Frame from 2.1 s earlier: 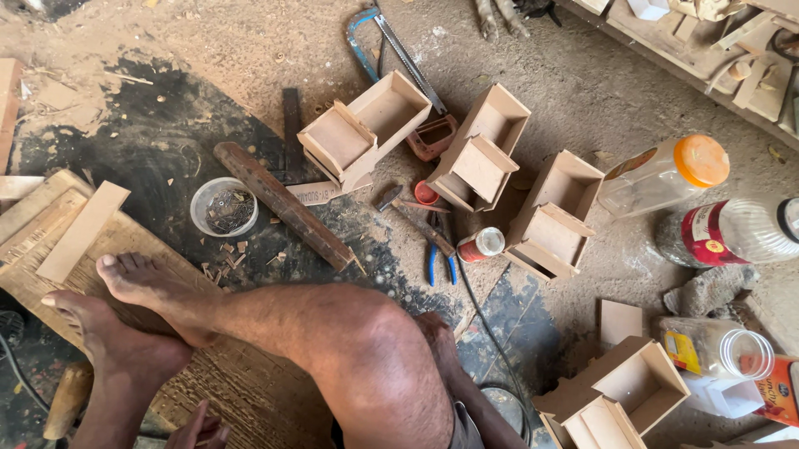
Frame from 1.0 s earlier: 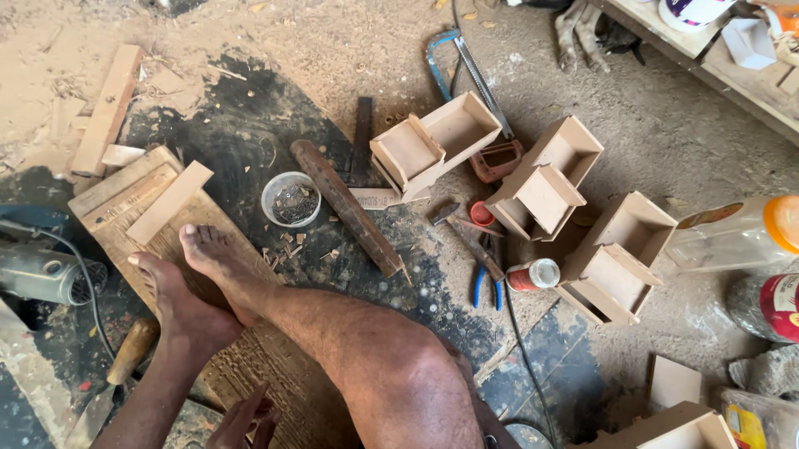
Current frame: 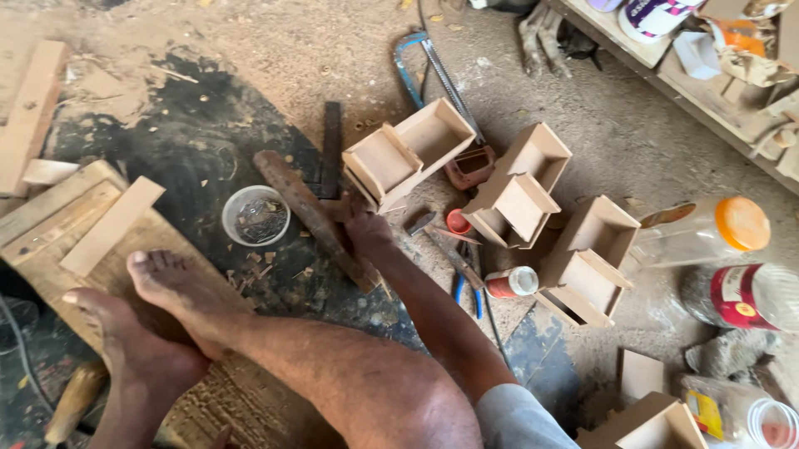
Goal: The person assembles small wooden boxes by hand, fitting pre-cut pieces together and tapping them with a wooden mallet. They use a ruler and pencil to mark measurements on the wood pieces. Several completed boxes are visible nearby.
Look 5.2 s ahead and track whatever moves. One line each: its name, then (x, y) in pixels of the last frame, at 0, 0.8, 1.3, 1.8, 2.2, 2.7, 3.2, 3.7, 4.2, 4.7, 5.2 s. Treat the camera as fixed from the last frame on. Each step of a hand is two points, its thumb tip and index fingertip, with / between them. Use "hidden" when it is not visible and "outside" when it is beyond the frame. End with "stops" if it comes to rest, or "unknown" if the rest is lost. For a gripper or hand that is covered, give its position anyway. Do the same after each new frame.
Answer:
small wooden panel with clipped corners: (340, 210) (484, 244) (517, 191) (540, 158) (540, 184) (438, 239) (435, 236) (450, 250) (446, 251) (449, 255) (455, 244)
truck-shaped wooden box: (518, 187) (518, 187) (518, 187) (514, 182) (504, 242) (446, 301) (444, 297) (443, 299) (440, 299) stops
left hand: (70, 286)/(171, 259) (68, 290)/(161, 261) (72, 284)/(172, 257) (181, 282)/(165, 257) (139, 279)/(165, 257) (322, 303)/(301, 246) (397, 231)/(406, 204) (407, 243)/(408, 230) (409, 245)/(412, 235) (404, 278)/(409, 229) (399, 265)/(403, 215)
right hand: (354, 224)/(345, 185) (470, 266)/(469, 243) (504, 215)/(512, 204) (527, 177)/(532, 165) (535, 216)/(534, 204) (447, 267)/(441, 247) (436, 262)/(453, 206) (441, 269)/(462, 220) (455, 275)/(461, 239) (453, 272)/(457, 242) (451, 266)/(449, 242)

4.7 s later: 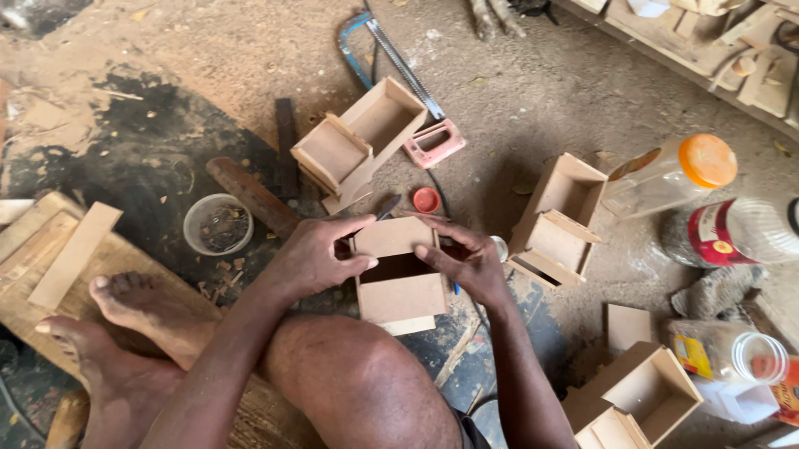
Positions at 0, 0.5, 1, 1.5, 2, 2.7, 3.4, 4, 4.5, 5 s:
small wooden panel with clipped corners: (393, 237) (383, 225) (316, 206) (250, 229) (165, 271) (71, 447) outside outside outside outside
truck-shaped wooden box: (399, 283) (395, 282) (398, 282) (406, 269) (411, 241) (401, 198) (411, 199) (419, 201) (520, 182) (502, 174)
left hand: (371, 266)/(371, 216) (364, 254)/(360, 203) (307, 245)/(284, 202) (252, 269)/(226, 237) (178, 320)/(178, 290) outside/(102, 436) outside outside outside (141, 448)/outside
right hand: (421, 253)/(423, 222) (419, 247)/(416, 223) (422, 257)/(421, 240) (438, 246)/(432, 231) (446, 222)/(436, 212) (447, 195)/(436, 192) (446, 193)/(439, 190) (464, 203)/(458, 205) (582, 155)/(574, 138) (455, 203)/(444, 188)

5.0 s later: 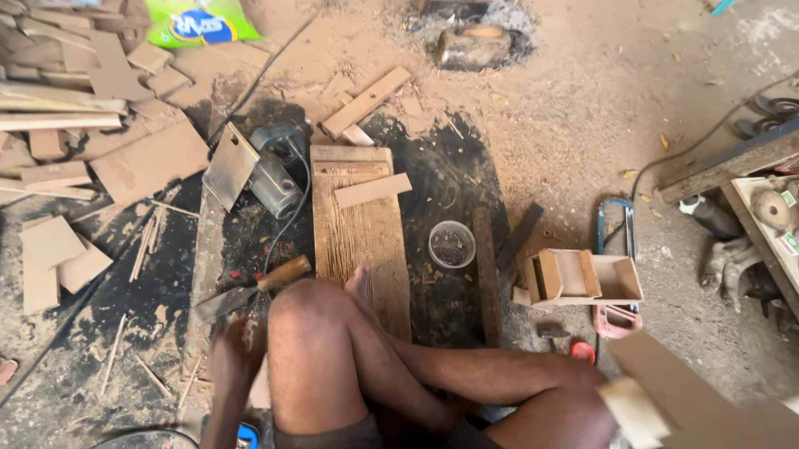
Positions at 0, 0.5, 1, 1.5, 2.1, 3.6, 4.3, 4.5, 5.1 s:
truck-shaped wooden box: (693, 405) (511, 370) (472, 353) (457, 325) (448, 319) stops
long flat wooden strip: (372, 190) (372, 190) (373, 197) (456, 248) (468, 264) (474, 263) (470, 263) (471, 266) (475, 271)
left hand: (267, 322)/(246, 315) (348, 229)/(344, 194) (341, 233)/(334, 214) (376, 270)/(394, 234) (388, 268)/(412, 236) (396, 265)/(418, 235) (398, 266)/(418, 233) (416, 276)/(440, 238) (427, 283)/(452, 259)
right hand: (609, 383)/(603, 362) (575, 386)/(568, 366) (521, 343)/(513, 324) (492, 311)/(488, 290) (481, 315)/(497, 276) (487, 315)/(502, 275) stops

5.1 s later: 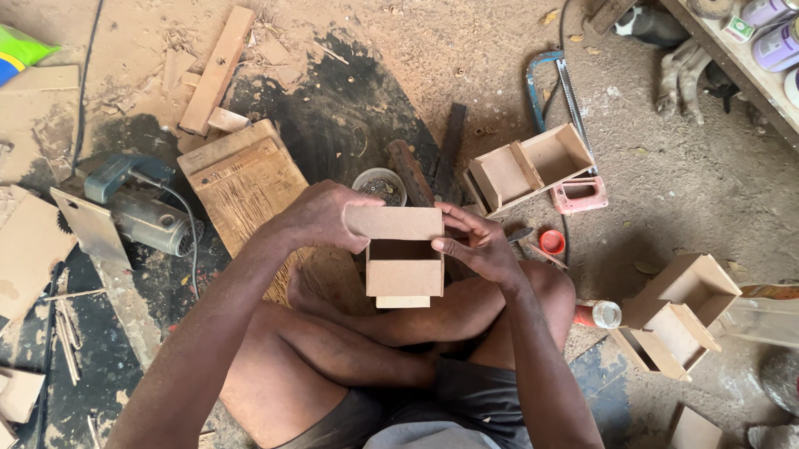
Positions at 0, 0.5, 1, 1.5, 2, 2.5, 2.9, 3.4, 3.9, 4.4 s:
truck-shaped wooden box: (404, 266) (405, 266) (405, 266) (403, 266) (404, 266) (405, 266) (405, 266) (403, 269) (378, 264) (366, 252)
long flat wooden strip: (390, 223) (389, 223) (387, 225) (385, 224) (385, 224) (386, 224) (388, 223) (386, 224) (356, 221) (344, 209)
left hand: (361, 245)/(379, 206) (362, 246)/(377, 205) (362, 248)/(376, 205) (359, 250)/(374, 205) (360, 251)/(376, 205) (361, 250)/(378, 205) (376, 236)/(379, 206) (369, 234)/(373, 209) (344, 228)/(348, 201) (328, 219)/(328, 194)
right hand: (439, 244)/(437, 206) (438, 243)/(436, 204) (441, 240)/(437, 200) (439, 240)/(438, 202) (443, 239)/(439, 202) (439, 239)/(438, 201) (440, 239)/(441, 201) (514, 239)/(521, 216) (528, 353)/(543, 334) (529, 284)/(541, 268)

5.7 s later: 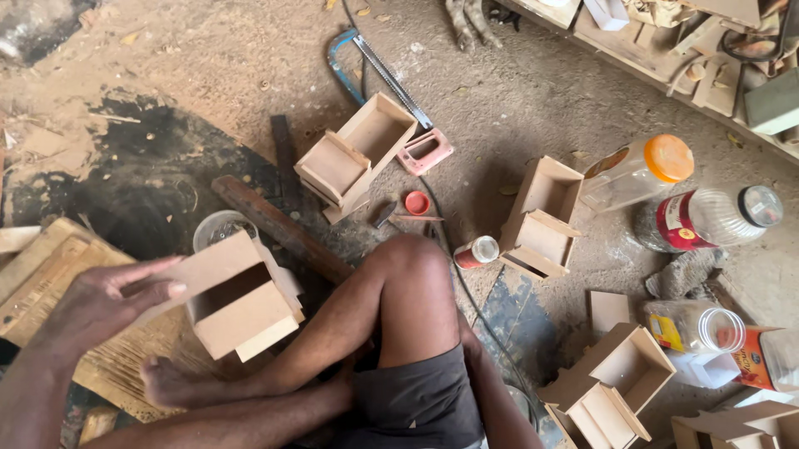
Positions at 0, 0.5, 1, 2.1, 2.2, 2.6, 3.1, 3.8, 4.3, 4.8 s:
truck-shaped wooden box: (246, 306) (247, 302) (237, 311) (256, 289) (262, 282) (269, 267) (268, 276) (272, 277) stops
long flat wooden strip: (200, 273) (199, 269) (180, 279) (205, 259) (214, 249) (219, 230) (225, 219) (230, 213) stops
pencil: (421, 218) (421, 218) (421, 218) (492, 157) (540, 139) (419, 251) (255, 270) (256, 265) stops
left hand: (184, 292)/(177, 265) (182, 285)/(178, 260) (171, 290)/(162, 266) (194, 268)/(194, 242) (198, 260)/(202, 233) (210, 242)/(211, 216) (217, 231)/(217, 205) (223, 226)/(219, 198) stops
right hand: (426, 308)/(430, 297) (401, 307)/(405, 289) (421, 273)/(415, 250) (482, 197)/(478, 189) (518, 180)/(518, 174) (400, 239)/(404, 229) (241, 261)/(234, 255) (252, 258)/(239, 253) stops

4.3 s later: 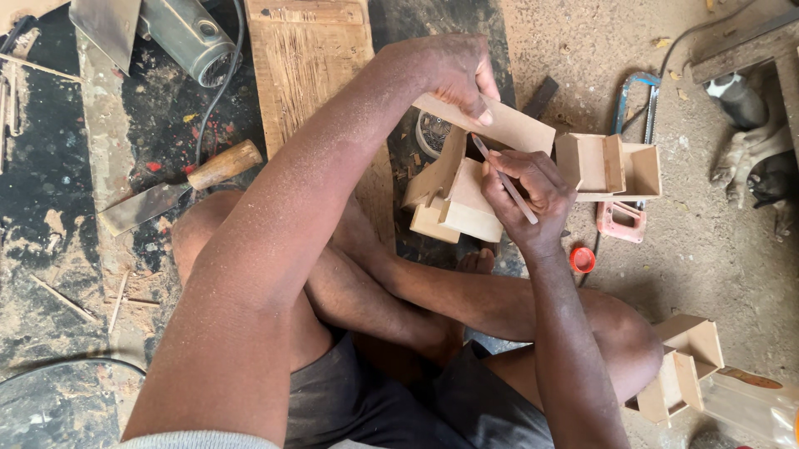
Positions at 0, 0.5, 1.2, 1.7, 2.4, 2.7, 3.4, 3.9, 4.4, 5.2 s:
truck-shaped wooden box: (454, 195) (457, 196) (455, 194) (455, 192) (454, 191) (455, 191) (463, 195) (473, 86) (411, 102) (395, 119)
long flat wooden strip: (488, 121) (490, 122) (490, 116) (489, 117) (487, 116) (485, 114) (349, 38) (213, 220) (212, 286) hidden
pencil: (504, 178) (505, 179) (504, 175) (506, 175) (504, 176) (515, 174) (495, 214) (466, 106) (394, 161) (498, 153)
left hand: (478, 125)/(493, 101) (480, 125)/(494, 102) (480, 122)/(496, 99) (480, 121)/(494, 98) (479, 122)/(494, 98) (479, 120)/(491, 101) (328, 61)/(326, 30) (210, 231)/(181, 194) (200, 285)/(191, 268) unknown
right hand: (490, 170)/(496, 157) (493, 169)/(498, 157) (493, 166)/(497, 154) (492, 165)/(498, 153) (491, 164)/(496, 152) (503, 159)/(509, 148) (447, 223)/(477, 201) (425, 117)/(449, 97) (390, 179)/(385, 170) (491, 159)/(495, 136)

